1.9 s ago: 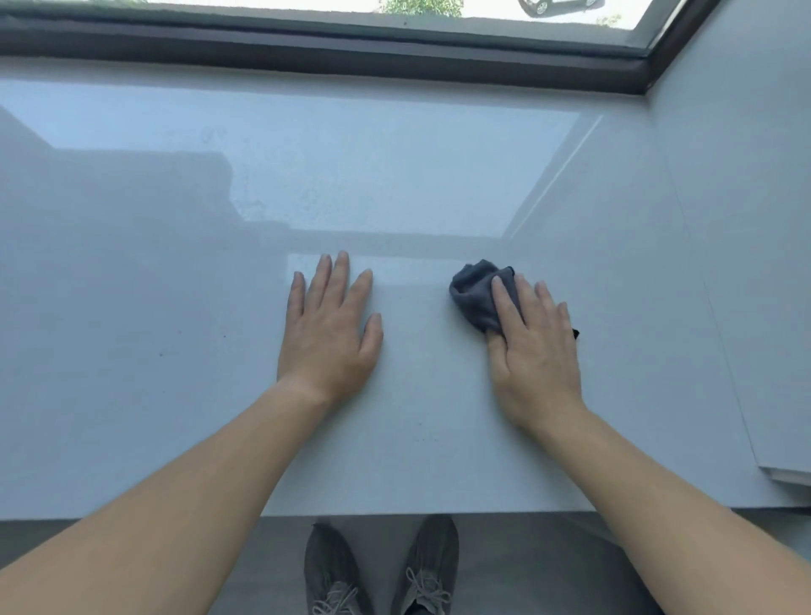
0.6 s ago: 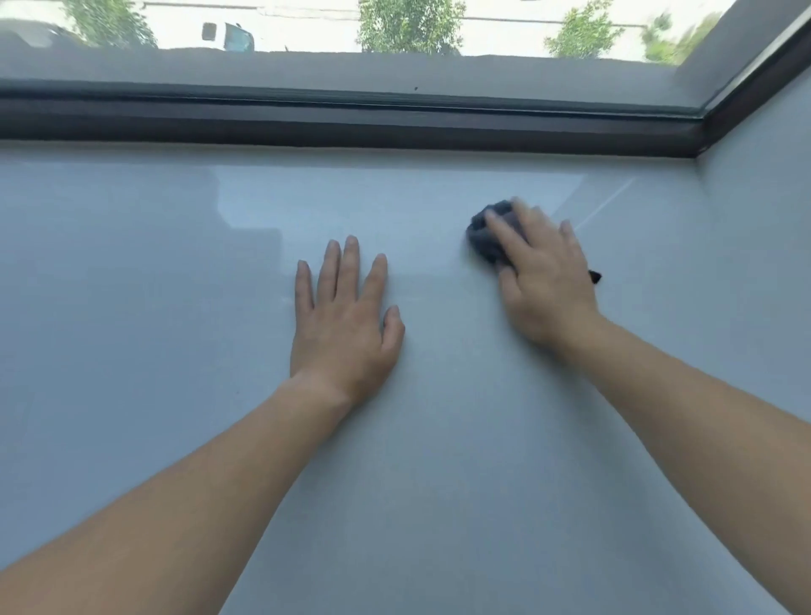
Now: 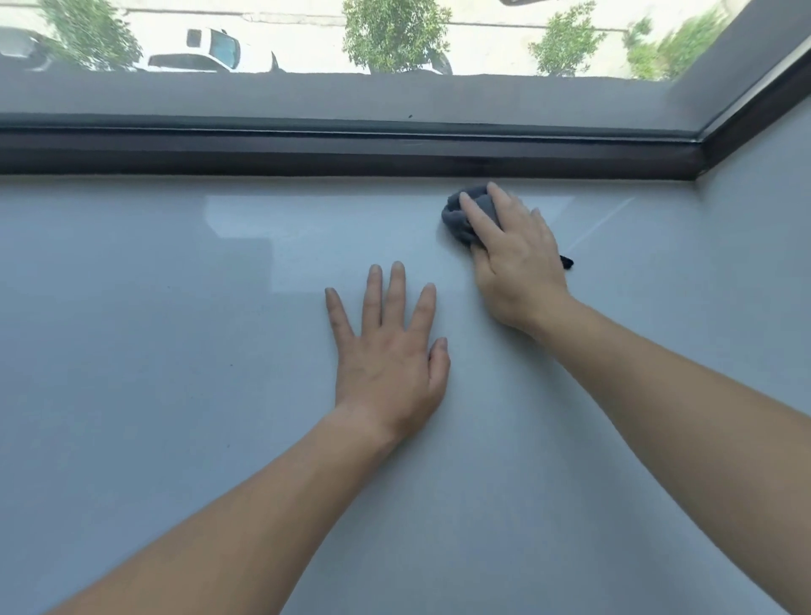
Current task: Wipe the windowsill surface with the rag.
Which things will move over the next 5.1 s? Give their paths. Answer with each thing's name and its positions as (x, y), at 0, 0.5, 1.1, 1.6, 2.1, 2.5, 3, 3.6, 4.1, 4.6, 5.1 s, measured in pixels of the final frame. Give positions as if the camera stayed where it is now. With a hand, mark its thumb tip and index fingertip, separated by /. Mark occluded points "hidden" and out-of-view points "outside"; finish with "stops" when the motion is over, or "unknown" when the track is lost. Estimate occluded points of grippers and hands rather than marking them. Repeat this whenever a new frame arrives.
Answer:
dark gray rag: (479, 219) (569, 220) (550, 283) (561, 346) (627, 363) (635, 449) (666, 538) outside outside (739, 586) (705, 472)
left hand: (437, 337)/(423, 284) (468, 340)/(459, 283) (495, 349)/(477, 293) (496, 418)/(472, 357) (496, 422)/(472, 355) (521, 496)/(496, 431) outside/(505, 528) outside/(509, 536) outside/(545, 523) (591, 553)/(559, 471) (581, 536)/(549, 471)
right hand: (480, 243)/(467, 199) (576, 243)/(563, 199) (559, 321)/(540, 269) (587, 386)/(556, 330) (635, 404)/(618, 343) (654, 499)/(627, 428) (670, 592)/(654, 507) outside outside/(779, 609) outside/(736, 560) (717, 519)/(700, 450)

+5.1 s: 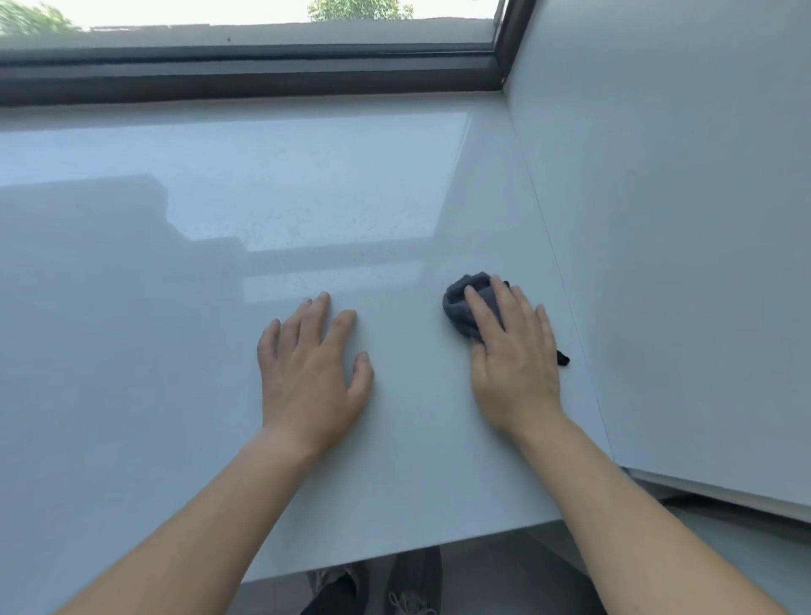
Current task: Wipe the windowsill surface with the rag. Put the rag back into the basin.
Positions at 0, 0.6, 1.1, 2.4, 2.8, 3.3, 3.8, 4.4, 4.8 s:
dark gray rag: (479, 308) (462, 230) (443, 138) (549, 404) (535, 461) (220, 558) (215, 582) outside outside
left hand: (358, 354)/(345, 315) (340, 205)/(334, 170) (342, 203)/(336, 168) (321, 409)/(316, 369) (286, 491)/(282, 428) (147, 527)/(178, 478) (189, 568)/(166, 514) (79, 593)/(90, 604) outside
right hand: (489, 344)/(475, 291) (464, 260)/(461, 216) (446, 160)/(444, 120) (550, 452)/(553, 394) (528, 499)/(528, 442) outside/(212, 544) outside/(253, 544) outside/(180, 593) outside

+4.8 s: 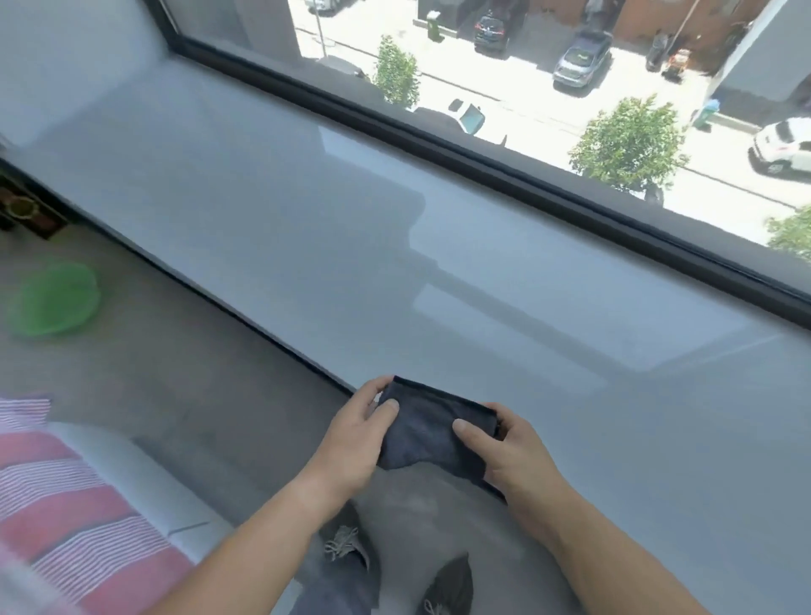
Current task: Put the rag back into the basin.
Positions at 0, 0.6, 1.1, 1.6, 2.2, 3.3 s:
dark gray rag: (435, 431) (37, 328) outside outside outside (25, 293)
left hand: (394, 397)/(404, 377) (2, 327)/(8, 317) outside outside outside (15, 288)/(12, 283)
right hand: (453, 426)/(455, 418) (44, 309)/(60, 309) outside outside outside (31, 297)/(37, 296)

